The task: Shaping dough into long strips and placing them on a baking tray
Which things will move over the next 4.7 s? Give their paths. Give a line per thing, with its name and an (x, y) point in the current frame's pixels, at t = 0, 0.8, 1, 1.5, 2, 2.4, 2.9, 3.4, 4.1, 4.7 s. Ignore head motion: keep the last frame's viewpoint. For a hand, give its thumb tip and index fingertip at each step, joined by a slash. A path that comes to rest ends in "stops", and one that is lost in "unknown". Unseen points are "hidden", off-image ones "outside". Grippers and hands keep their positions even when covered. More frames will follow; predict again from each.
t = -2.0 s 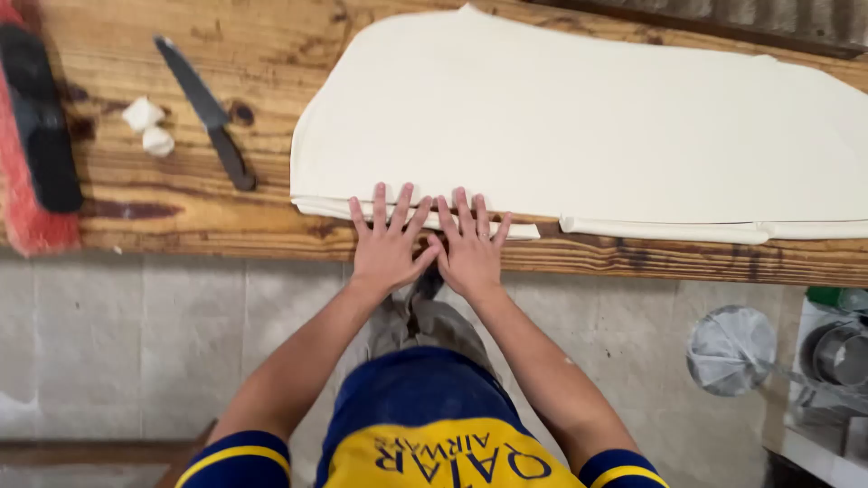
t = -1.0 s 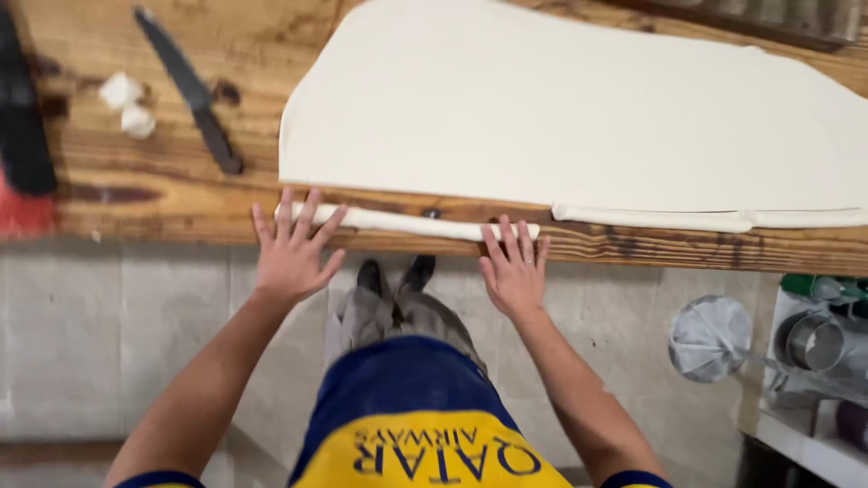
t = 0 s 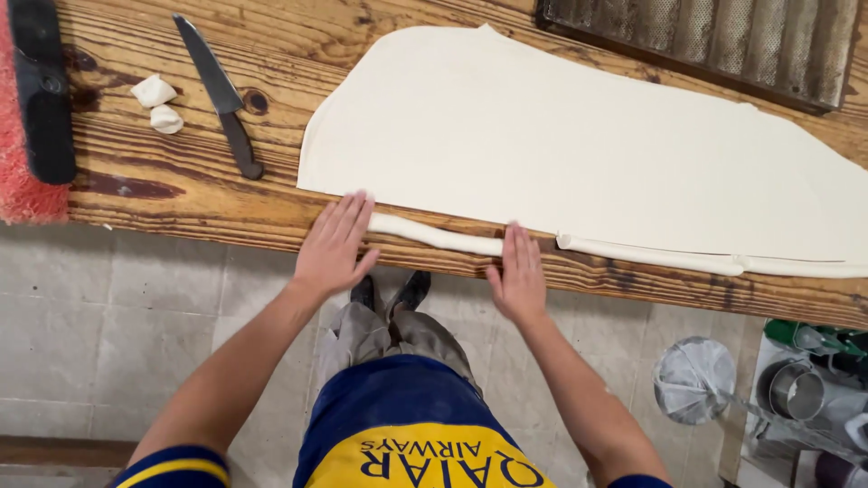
rolled dough strip: (431, 236) (427, 227) (425, 242) (424, 229) (427, 218) (423, 223) (432, 237) (419, 243) outside outside
left hand: (382, 252)/(374, 202) (460, 263)/(451, 208) (443, 291)/(443, 238) (414, 256)/(415, 210) (397, 225)/(391, 170) (366, 219)/(359, 171) (354, 252)/(350, 223) (406, 312)/(414, 296) outside outside
right hand: (486, 267)/(506, 229) (438, 245)/(450, 210) (440, 282)/(450, 247) (460, 263)/(479, 226) (494, 238)/(510, 206) (514, 249)/(529, 217) (521, 270)/(530, 252) (514, 189)/(481, 194) outside outside

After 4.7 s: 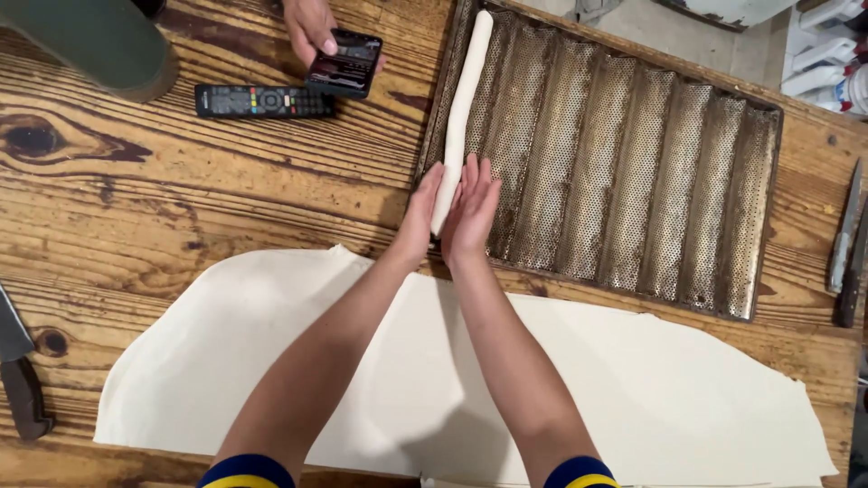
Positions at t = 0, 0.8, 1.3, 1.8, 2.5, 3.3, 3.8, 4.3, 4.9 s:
rolled dough strip: (457, 125) (451, 129) (452, 134) (433, 153) stops
left hand: (430, 185)/(438, 163) (459, 86)/(461, 71) (438, 181)/(443, 157) (437, 130)/(446, 111) outside outside outside outside outside
right hand: (505, 181)/(489, 157) (526, 77)/(492, 65) (507, 162)/(477, 144) (513, 127)/(494, 117) outside outside outside outside/(571, 487) outside

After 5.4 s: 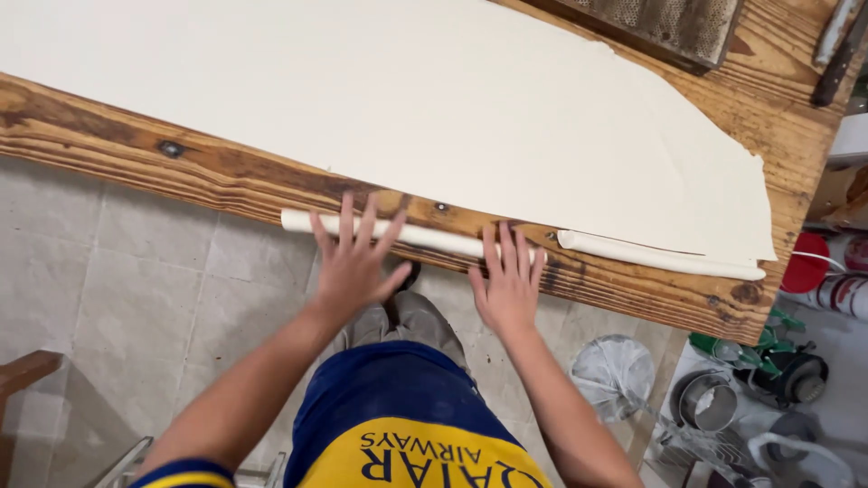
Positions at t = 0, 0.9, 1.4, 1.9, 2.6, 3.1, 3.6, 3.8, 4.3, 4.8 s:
rolled dough strip: (414, 236) (421, 228) (423, 223) (432, 226) (422, 236) outside outside outside outside outside
left hand: (410, 261)/(405, 210) (365, 225)/(363, 176) (353, 215)/(332, 161) (362, 194)/(350, 152) (338, 273)/(363, 255) (374, 22)/(381, 49) outside outside outside outside
right hand: (471, 269)/(485, 229) (499, 260)/(521, 223) (502, 247)/(532, 212) (505, 233)/(534, 203) (485, 190)/(472, 184) outside outside outside outside outside

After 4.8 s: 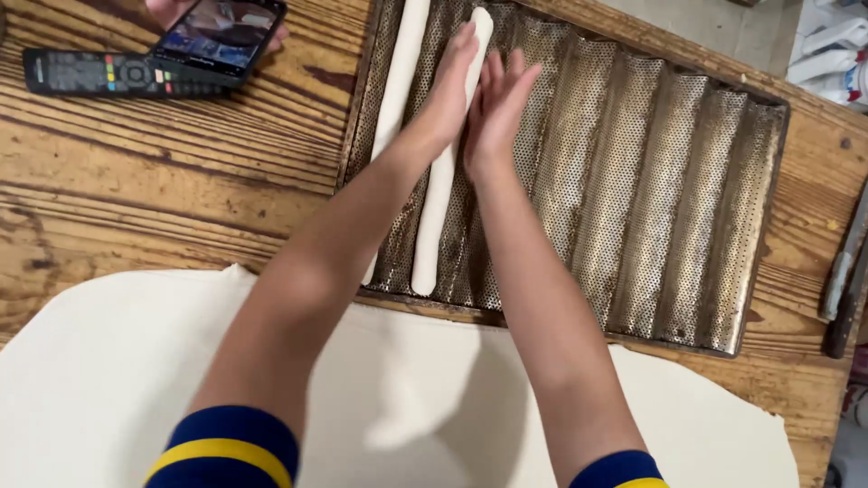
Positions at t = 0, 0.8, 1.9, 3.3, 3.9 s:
rolled dough strip: (445, 156) (456, 139) (451, 157) hidden hidden
left hand: (479, 28)/(500, 41) (452, 111)/(459, 93) (407, 298)/(415, 261) outside outside
right hand: (542, 70)/(518, 46) (534, 71)/(505, 51) (481, 283)/(469, 253) outside outside

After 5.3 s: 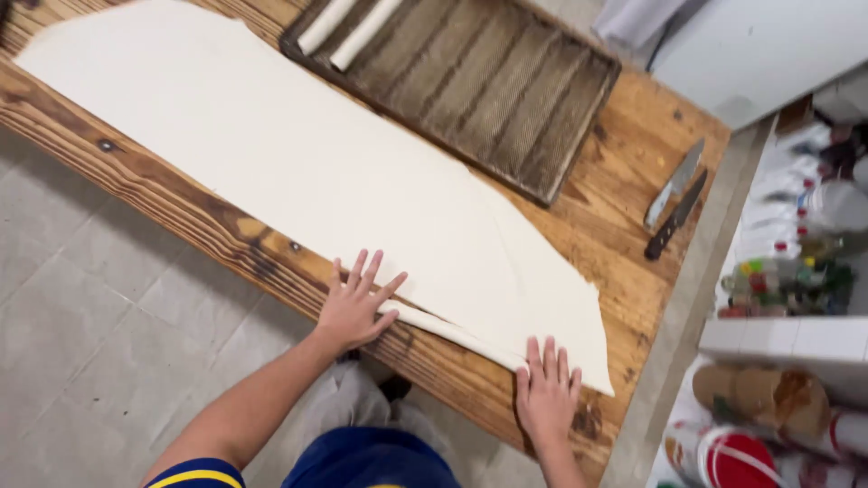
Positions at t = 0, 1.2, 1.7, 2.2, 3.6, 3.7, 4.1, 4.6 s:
rolled dough strip: (458, 336) (441, 355) (431, 319) (421, 284) outside outside (406, 25) (407, 26)
left hand: (399, 313)/(405, 272) (399, 326)/(399, 293) unknown

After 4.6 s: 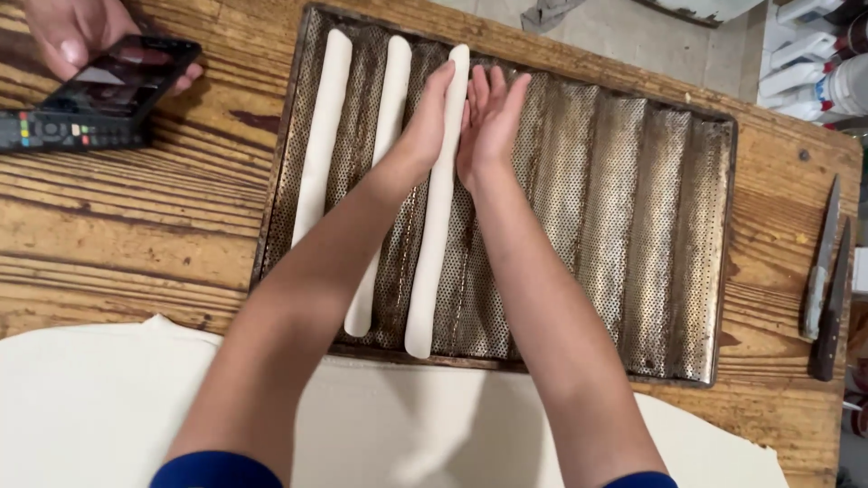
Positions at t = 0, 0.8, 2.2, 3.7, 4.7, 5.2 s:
rolled dough strip: (316, 165) (316, 165) (316, 165) (303, 187) (294, 218) (294, 218)
rolled dough strip: (384, 152) (374, 187) (351, 191) (323, 223) (353, 258) (336, 270)
left hand: (449, 62)/(460, 52) (331, 296)/(347, 259) (330, 340)/(338, 290) (297, 360)/(276, 311) (320, 392)/(326, 338) outside/(311, 449)
right hand: (530, 80)/(493, 64) (400, 291)/(384, 254) (379, 281)/(384, 253) (305, 47)/(339, 24) (386, 341)/(391, 308) outside/(394, 432)

